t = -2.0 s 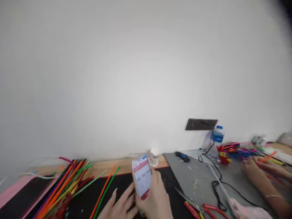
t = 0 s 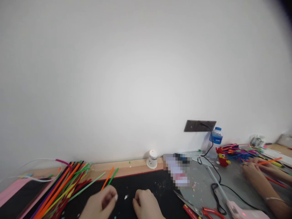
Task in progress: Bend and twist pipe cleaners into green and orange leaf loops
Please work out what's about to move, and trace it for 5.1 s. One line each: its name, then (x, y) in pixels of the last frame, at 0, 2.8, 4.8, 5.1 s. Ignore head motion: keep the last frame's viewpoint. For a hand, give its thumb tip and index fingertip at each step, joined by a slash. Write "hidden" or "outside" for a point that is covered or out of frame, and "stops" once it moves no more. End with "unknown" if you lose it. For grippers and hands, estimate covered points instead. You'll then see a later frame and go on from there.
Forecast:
green and orange pipe cleaner pair: (109, 181) (140, 197) (131, 200) (130, 201)
orange and purple pipe cleaner bunch: (56, 189) (56, 189) hidden (31, 198)
left hand: (112, 192)/(111, 196) (136, 217)/outside unknown
right hand: (139, 200)/(136, 204) (144, 179)/(141, 185) (133, 183)/(130, 192) (133, 183)/(131, 192)

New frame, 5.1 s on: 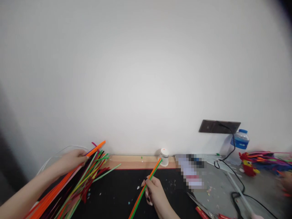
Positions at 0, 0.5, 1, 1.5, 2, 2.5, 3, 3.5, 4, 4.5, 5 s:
green and orange pipe cleaner pair: (145, 187) (145, 188) (143, 184) (145, 182) (147, 182) (147, 188) (143, 193) (141, 195) (141, 194) (145, 193) (147, 191)
orange and purple pipe cleaner bunch: (69, 174) (89, 175) (109, 177) (131, 178) (141, 179) (144, 185) (141, 184) (140, 183) (140, 183) (143, 185) (145, 187)
right hand: (145, 177)/(143, 184) (146, 177)/(143, 184) (142, 176)/(140, 185) (143, 176)/(144, 180) (144, 180)/(146, 181) (157, 166)/(157, 172) (148, 174)/(147, 180) (148, 174)/(147, 184) (147, 175)/(148, 184) (152, 171)/(153, 178) (157, 169)/(157, 176)

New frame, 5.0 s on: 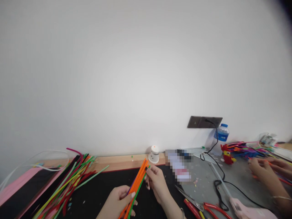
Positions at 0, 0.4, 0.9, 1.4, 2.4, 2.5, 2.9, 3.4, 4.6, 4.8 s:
green and orange pipe cleaner pair: (137, 191) (138, 192) (136, 193) (140, 189) (133, 197) stops
left hand: (137, 191)/(135, 198) (139, 196)/(135, 201) (136, 188)/(136, 190) (134, 189)/(133, 177) (141, 185)/(138, 193) (141, 185)/(137, 194) (140, 185)/(137, 195) (138, 183)/(134, 194) (141, 188)/(137, 199) (141, 189)/(138, 199)
right hand: (147, 167)/(147, 174) (146, 168)/(146, 176) (143, 170)/(142, 176) (153, 165)/(154, 169) (137, 178)/(139, 185) (137, 177)/(139, 184) (138, 175)/(138, 184) (139, 175)/(143, 185) (137, 178)/(140, 188) (137, 178)/(140, 188)

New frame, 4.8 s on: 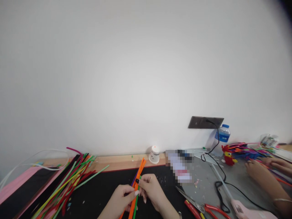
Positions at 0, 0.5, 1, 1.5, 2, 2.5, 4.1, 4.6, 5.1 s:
green and orange pipe cleaner pair: (135, 198) (136, 198) (138, 195) (141, 191) (141, 190) (141, 190) (146, 193) (138, 186) (126, 181)
orange and purple pipe cleaner bunch: (134, 183) (135, 183) (133, 181) (136, 187) (139, 187) (139, 188) (143, 191) (136, 182) (125, 181)
left hand: (142, 189)/(138, 200) (142, 190)/(138, 202) (138, 190)/(140, 190) (137, 196)/(138, 186) (139, 196)/(141, 189) (140, 198)/(142, 192) unknown
right hand: (137, 179)/(140, 188) (137, 178)/(139, 189) (142, 174)/(143, 181) (150, 167)/(151, 173) (151, 166)/(151, 172) (151, 166)/(151, 171) (151, 164)/(149, 178) (149, 175)/(145, 169) (133, 185)/(135, 182)

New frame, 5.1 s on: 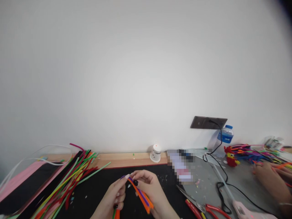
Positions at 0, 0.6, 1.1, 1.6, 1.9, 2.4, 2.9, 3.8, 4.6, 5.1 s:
green and orange pipe cleaner pair: (127, 179) (124, 184) (124, 185) (127, 184) (128, 184) (128, 185) (135, 173) (137, 178) (129, 180) (129, 171)
orange and purple pipe cleaner bunch: (126, 178) (118, 184) (120, 185) (123, 186) (124, 186) (125, 187) (134, 178) (136, 183) (131, 180) (130, 172)
red and yellow handled scissors: (196, 204) (196, 204) (196, 204) (196, 204) (196, 204) (196, 204) (196, 204) (196, 204) (196, 204) (202, 195)
left hand: (128, 174)/(121, 190) (123, 175)/(117, 182) (124, 175)/(117, 184) (127, 173)/(123, 183) (127, 175)/(126, 184) (128, 176)/(127, 185) (128, 177)/(129, 171) (136, 210)/(133, 172) (123, 171)/(133, 190) (124, 174)/(128, 187)
right hand: (135, 183)/(137, 180) (123, 196)/(121, 198) (122, 196)/(120, 196) unknown

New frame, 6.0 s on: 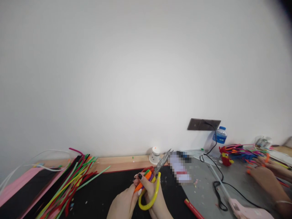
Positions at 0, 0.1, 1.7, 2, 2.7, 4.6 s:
green and orange pipe cleaner pair: (142, 180) (143, 180) (140, 177) (142, 181) (139, 190) (124, 173)
orange and purple pipe cleaner bunch: (143, 181) (144, 182) (140, 181) (142, 185) (139, 193) (125, 177)
left hand: (140, 189)/(144, 186) (140, 189)/(144, 187) (140, 187)/(141, 198) (140, 190)/(140, 204) (144, 198)/(144, 189) (122, 178)/(127, 173)

